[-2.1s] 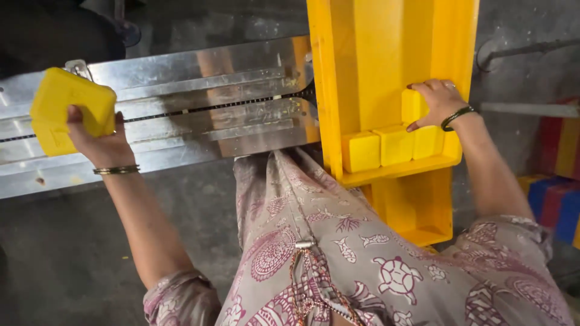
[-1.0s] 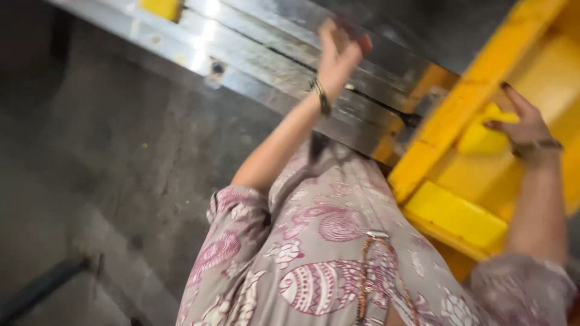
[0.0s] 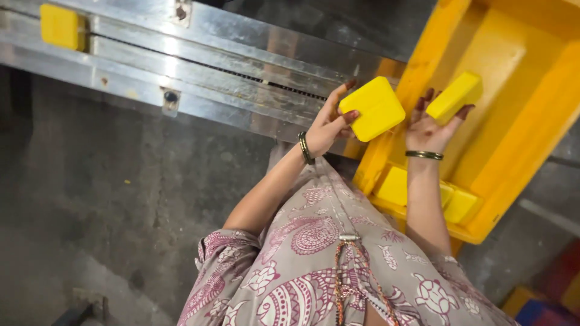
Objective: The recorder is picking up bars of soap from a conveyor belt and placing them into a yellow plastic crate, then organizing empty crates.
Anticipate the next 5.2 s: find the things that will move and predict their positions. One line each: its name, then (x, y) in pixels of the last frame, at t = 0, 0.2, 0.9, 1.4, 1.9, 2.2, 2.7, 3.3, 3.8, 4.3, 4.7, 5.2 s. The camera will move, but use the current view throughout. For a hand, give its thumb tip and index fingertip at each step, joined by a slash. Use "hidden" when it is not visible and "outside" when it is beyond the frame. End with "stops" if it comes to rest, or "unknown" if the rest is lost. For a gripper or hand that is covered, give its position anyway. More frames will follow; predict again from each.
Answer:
yellow soap bar: (372, 109) (311, 102) (108, 45) (133, 55) stops
yellow soap bar: (454, 97) (450, 90) (472, 88) (454, 81) (405, 93) (310, 84) (241, 70) (215, 66) (215, 66) (215, 66) (215, 66) hidden
yellow soap bar: (393, 186) (393, 186) (393, 186) (393, 186) (393, 186) (393, 186) (393, 186) (393, 186) (409, 170) (442, 133) (391, 99) (253, 94)
yellow soap bar: hidden hidden hidden hidden hidden hidden hidden hidden hidden (476, 135) (471, 104) (415, 106)
left hand: (356, 114)/(354, 84) (307, 102)/(304, 87) (123, 54)/(94, 44) (157, 57)/(129, 46) (387, 97)/(383, 81) (287, 87)/(271, 66) (230, 81)/(199, 71) (393, 147)/(389, 109) (406, 141)/(413, 112) (430, 130)/(426, 117) (382, 111)/(381, 95) (247, 98)/(238, 90)
right hand: (472, 108)/(451, 91) (454, 101)/(458, 88) (472, 96)/(498, 98) (442, 89)/(472, 85) (427, 94)/(424, 77) (439, 98)/(417, 97) (439, 99)/(424, 94) (465, 110)/(457, 102) (397, 182)/(408, 144) (488, 133)/(484, 111) (496, 105)/(480, 87) (422, 98)/(423, 90)

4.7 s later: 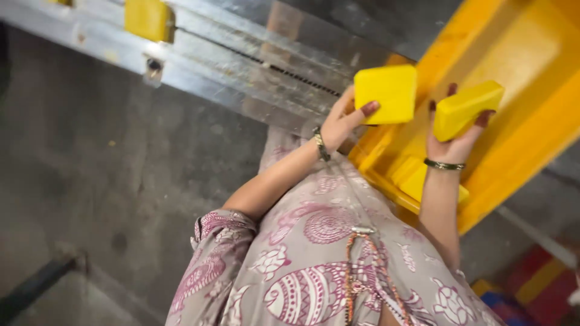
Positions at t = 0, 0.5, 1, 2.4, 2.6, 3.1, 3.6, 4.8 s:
yellow soap bar: (385, 94) (239, 69) (204, 44) (216, 34) stops
yellow soap bar: (468, 110) (414, 101) (422, 98) (273, 65) (265, 66) (309, 77) (293, 61) (293, 61)
yellow soap bar: hidden hidden hidden hidden hidden hidden (422, 175) (453, 145)
left hand: (373, 106)/(375, 88) (231, 73)/(223, 61) (198, 18)/(191, 12) (258, 80)/(246, 67) (252, 76)/(237, 64) (292, 93)/(283, 71) (394, 151)/(408, 110) (390, 130)/(415, 115)
right hand: (493, 114)/(480, 93) (417, 97)/(420, 88) (421, 92)/(432, 88) (445, 92)/(427, 81) (444, 92)/(429, 83) (455, 102)/(436, 92) (445, 155)/(447, 152) (438, 153)/(460, 135)

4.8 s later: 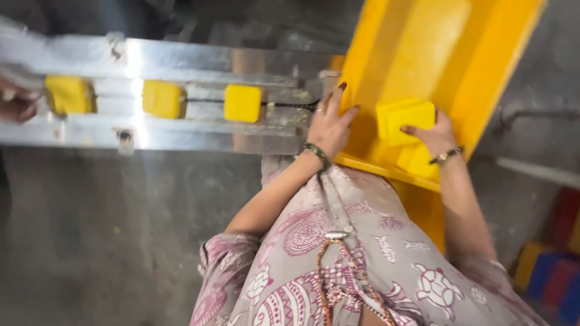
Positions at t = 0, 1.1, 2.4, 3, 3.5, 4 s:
yellow soap bar: (408, 121) (285, 103) (299, 107) (292, 106) (298, 105) (297, 106)
yellow soap bar: (391, 118) (379, 120) (376, 118) stops
left hand: (345, 128)/(358, 107) (283, 108)/(274, 98) (298, 122)/(289, 107) (275, 114)/(279, 107) (280, 110)/(280, 95) (279, 111)/(279, 95)
right hand: (400, 134)/(414, 111) (367, 115)/(370, 108) stops

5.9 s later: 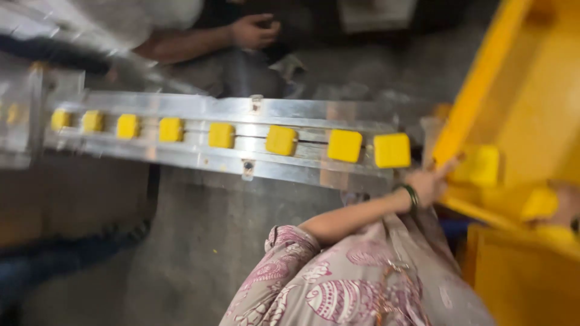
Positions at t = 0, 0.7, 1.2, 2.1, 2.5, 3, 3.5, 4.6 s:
stacked yellow soap bars: hidden (547, 209) (492, 160) (473, 185) (473, 185) (461, 202) (462, 202) (427, 167)
yellow plastic crate: (535, 109) (544, 143) (563, 138) (543, 109) (551, 97) (552, 108) (553, 83) (536, 94)
left hand: (443, 188)/(456, 157) (421, 170)/(432, 143) (431, 180)/(441, 151) (449, 163)/(434, 130) (452, 159)/(441, 136) (494, 194)/(472, 169) (473, 203)/(472, 172) (440, 151)/(454, 123)

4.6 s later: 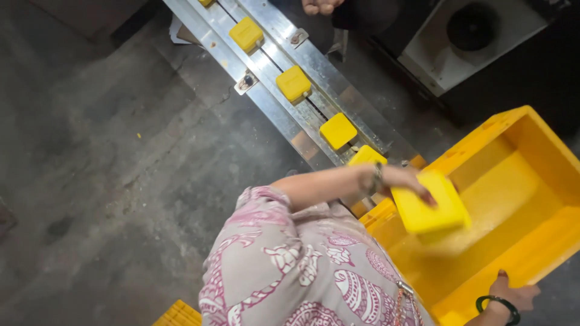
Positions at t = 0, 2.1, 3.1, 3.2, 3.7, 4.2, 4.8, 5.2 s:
yellow plastic crate: (485, 217) (504, 213) (462, 302) outside outside outside outside outside
left hand: (432, 203)/(453, 191) outside (303, 193)/(309, 179) (278, 213)/(284, 200) (231, 260)/(236, 249) (227, 285)/(238, 275) outside outside
right hand: (500, 273)/(525, 287) (490, 261)/(512, 275) (390, 290)/(411, 288) (372, 309)/(393, 307) outside outside outside outside

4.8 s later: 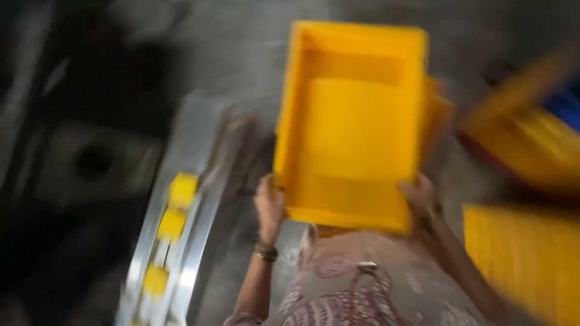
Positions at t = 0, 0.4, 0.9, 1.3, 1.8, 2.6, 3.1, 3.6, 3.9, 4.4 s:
yellow plastic crate: (352, 127) outside outside (567, 69) (558, 61) stops
yellow plastic crate: (435, 113) (435, 113) (435, 113) (435, 113) (310, 83) (348, 100) outside outside outside (561, 87)
left hand: (280, 187)/(273, 174) (458, 41)/(471, 17) (376, 114)/(372, 96) (307, 152)/(294, 140) (267, 203)/(250, 194) (299, 163)/(285, 154) (374, 134)/(365, 117) (364, 142)/(355, 125) (354, 144)/(341, 130) (318, 161)/(304, 152)
right hand: (399, 183)/(402, 176) (484, 161)/(484, 161) (520, 91)/(509, 95) (522, 69)/(496, 71) (359, 110)/(362, 111) (409, 134)/(406, 136) outside outside (560, 78)/(562, 84) (508, 96)/(529, 90)

